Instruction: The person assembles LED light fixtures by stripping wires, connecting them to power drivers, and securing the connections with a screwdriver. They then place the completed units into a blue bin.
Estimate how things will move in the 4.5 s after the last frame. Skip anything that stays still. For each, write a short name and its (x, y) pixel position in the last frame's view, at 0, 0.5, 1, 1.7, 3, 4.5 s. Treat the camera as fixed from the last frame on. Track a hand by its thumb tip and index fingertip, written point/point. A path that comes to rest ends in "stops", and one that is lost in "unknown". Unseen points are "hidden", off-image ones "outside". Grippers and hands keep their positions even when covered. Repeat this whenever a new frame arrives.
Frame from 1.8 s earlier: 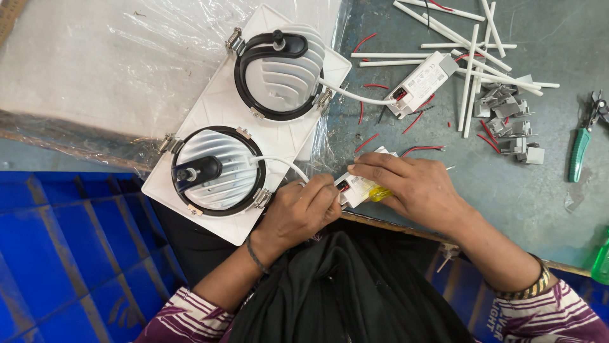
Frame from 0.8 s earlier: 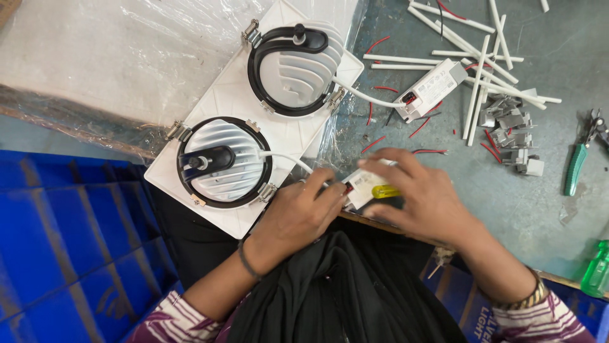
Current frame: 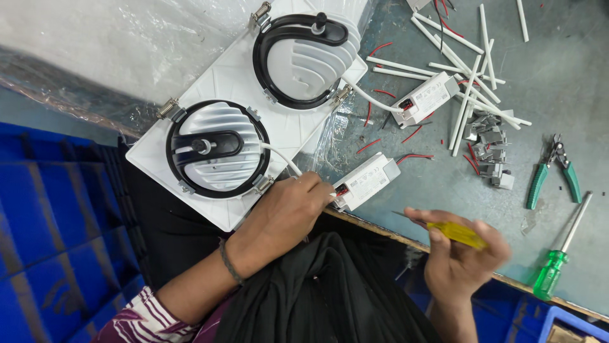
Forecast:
white LED driver box: (365, 182) (369, 172) (372, 170) (372, 171) (370, 172) (367, 173)
small yellow screwdriver: (449, 232) (408, 222) (421, 185) (412, 187) (411, 196) (456, 202)
left hand: (327, 199)/(322, 197) (335, 187)/(328, 191) (338, 186)/(331, 188) (339, 187)/(331, 190) (327, 199)/(329, 194) (346, 188)/(350, 150)
right hand: (434, 228)/(473, 227) (398, 214)/(441, 212) (411, 184)/(456, 173) (399, 185)/(442, 175) (393, 191)/(436, 192) (479, 186)/(491, 167)

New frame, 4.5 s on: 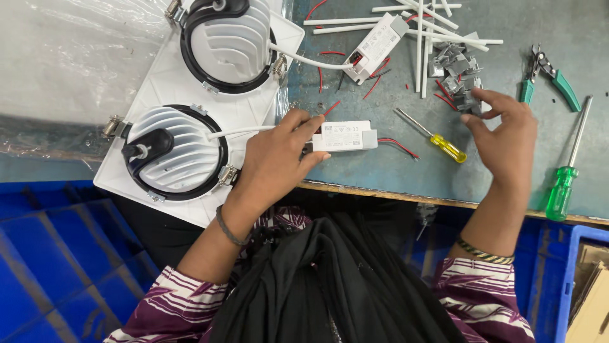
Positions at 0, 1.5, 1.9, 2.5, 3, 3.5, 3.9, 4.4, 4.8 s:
white LED driver box: (343, 137) (342, 125) (344, 125) (349, 125) (337, 139) (336, 145) (338, 141) (341, 136) (343, 134)
long green-handled screwdriver: (566, 173) (566, 173) (566, 173) (566, 173) (566, 173) (566, 173) (580, 184) (487, 115) (436, 127)
small grey plastic terminal cover: (471, 105) (337, 126) (327, 119) (328, 123) (315, 138) (309, 147) (311, 140) (317, 131) (321, 131)
left hand: (326, 157)/(320, 119) (319, 160)/(315, 137) (324, 162)/(315, 143) (328, 165)/(331, 127) (323, 168)/(313, 150) (308, 170)/(302, 148) (307, 163)/(297, 142) (314, 158)/(301, 154) (317, 157)/(306, 153)
right hand: (468, 120)/(475, 97) (341, 135)/(339, 108) (337, 131)/(326, 108) (349, 130)/(342, 112) (333, 152)/(333, 137) (406, 120)/(409, 109) (561, 170)/(581, 172) (557, 97)/(523, 92) (401, 108)/(381, 124)

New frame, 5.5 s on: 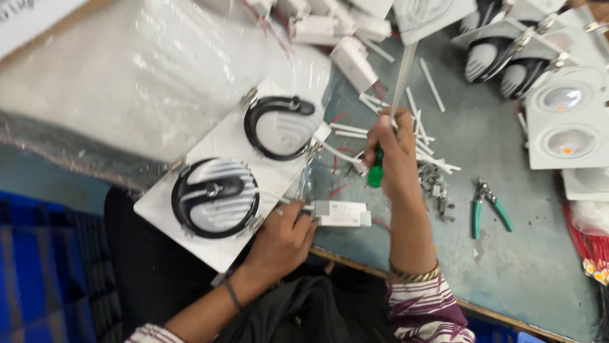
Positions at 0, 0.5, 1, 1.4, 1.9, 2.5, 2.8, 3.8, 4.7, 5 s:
white LED driver box: (342, 214) (341, 216) (348, 215) (338, 202) (341, 183) stops
white LED driver box: (366, 164) (366, 164) (371, 160) (384, 224) (358, 220) (345, 211) (354, 215) (360, 213) (361, 222) (355, 219)
long green-handled screwdriver: (388, 129) (323, 117) stops
small grey plastic terminal cover: (322, 208) (319, 211) (319, 203) (319, 196) (319, 187) stops
small grey plastic terminal cover: hidden hidden hidden hidden hidden (460, 260) (447, 218) (369, 233) (355, 222) (349, 218)
left hand: (311, 228)/(306, 222) (315, 235)/(308, 203) (337, 214)/(333, 193) (321, 219)/(317, 187) (321, 230)/(332, 205) (310, 235)/(311, 218) (313, 238)/(319, 219) (308, 226)/(322, 215) (321, 224)/(323, 218) (326, 224)/(325, 219)
right hand: (377, 129)/(375, 129) (403, 128)/(402, 122) (382, 169)/(363, 142) (377, 235)/(370, 203) (360, 242)/(356, 213) (458, 257)/(465, 247) (441, 223)/(456, 206) (376, 246)/(382, 221) (355, 234)/(354, 210) (350, 228)/(345, 207)

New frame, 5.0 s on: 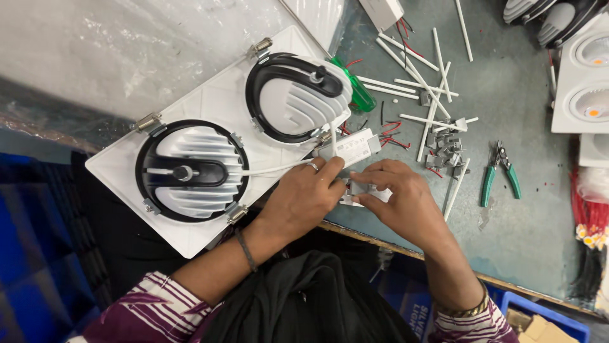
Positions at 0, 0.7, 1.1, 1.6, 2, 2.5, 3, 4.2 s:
white twin-lamp LED fixture: (230, 135) (230, 135) (230, 135) (230, 135) (230, 135) (230, 135) (230, 135) (242, 143)
white LED driver box: (367, 193) (367, 197) (368, 198) (373, 194) (373, 194) (362, 191) (368, 191) (349, 181)
long green-handled screwdriver: (337, 65) (337, 65) (337, 65) (344, 38) (505, 206) (425, 168) (452, 188) (447, 160)
small grey plastic terminal cover: (357, 187) (353, 190) (353, 191) (355, 186) (358, 186) (355, 186) (354, 183) (336, 174)
left hand: (331, 192)/(330, 187) (332, 201)/(333, 191) (332, 198)/(331, 193) (333, 187)/(332, 185) (334, 186)/(331, 185) (335, 187)/(331, 185) (330, 183)/(328, 183) (244, 112)/(184, 87)
right hand: (357, 198)/(353, 175) (360, 201)/(363, 187) (361, 202)/(362, 184) (340, 34)/(340, 16) (576, 203)/(515, 199) (423, 159)/(406, 168) (428, 166)/(418, 175) (334, 193)/(352, 163)

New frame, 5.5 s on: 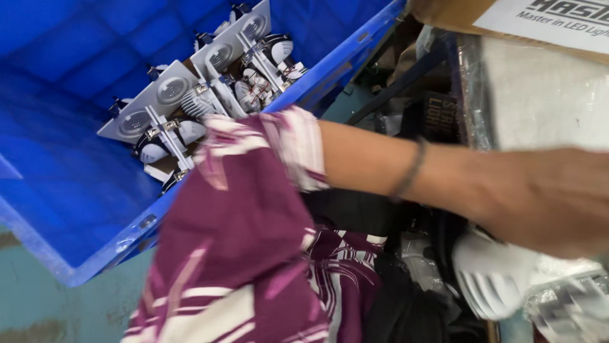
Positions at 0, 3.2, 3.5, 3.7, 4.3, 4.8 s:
right hand: (516, 313)/(563, 282) (301, 110)/(299, 102) (303, 91)/(320, 51) (321, 62)/(381, 21) (300, 74)/(329, 9) (339, 52)/(350, 37)

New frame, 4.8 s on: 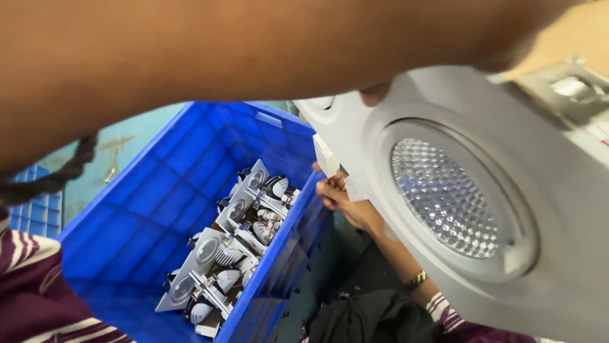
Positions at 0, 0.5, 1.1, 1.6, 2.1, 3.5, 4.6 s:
white twin-lamp LED fixture: (438, 171) (282, 210) (300, 241) (295, 229) (302, 228) hidden hidden
white LED driver box: (325, 154) (378, 202) (372, 185) (334, 195) hidden hidden hidden
white LED driver box: (355, 188) (403, 224) (371, 212) (319, 206) (306, 189) hidden hidden
left hand: (428, 74)/(434, 68) (235, 212)/(253, 200) (268, 263)/(270, 251) (310, 258)/(301, 251) (288, 248)/(291, 235) unknown
right hand: (311, 181)/(317, 167) (449, 229)/(417, 212) (413, 203)/(397, 183) (353, 229)/(347, 216) (323, 239)/(314, 221) (292, 214)/(299, 206) (297, 213)/(294, 201)

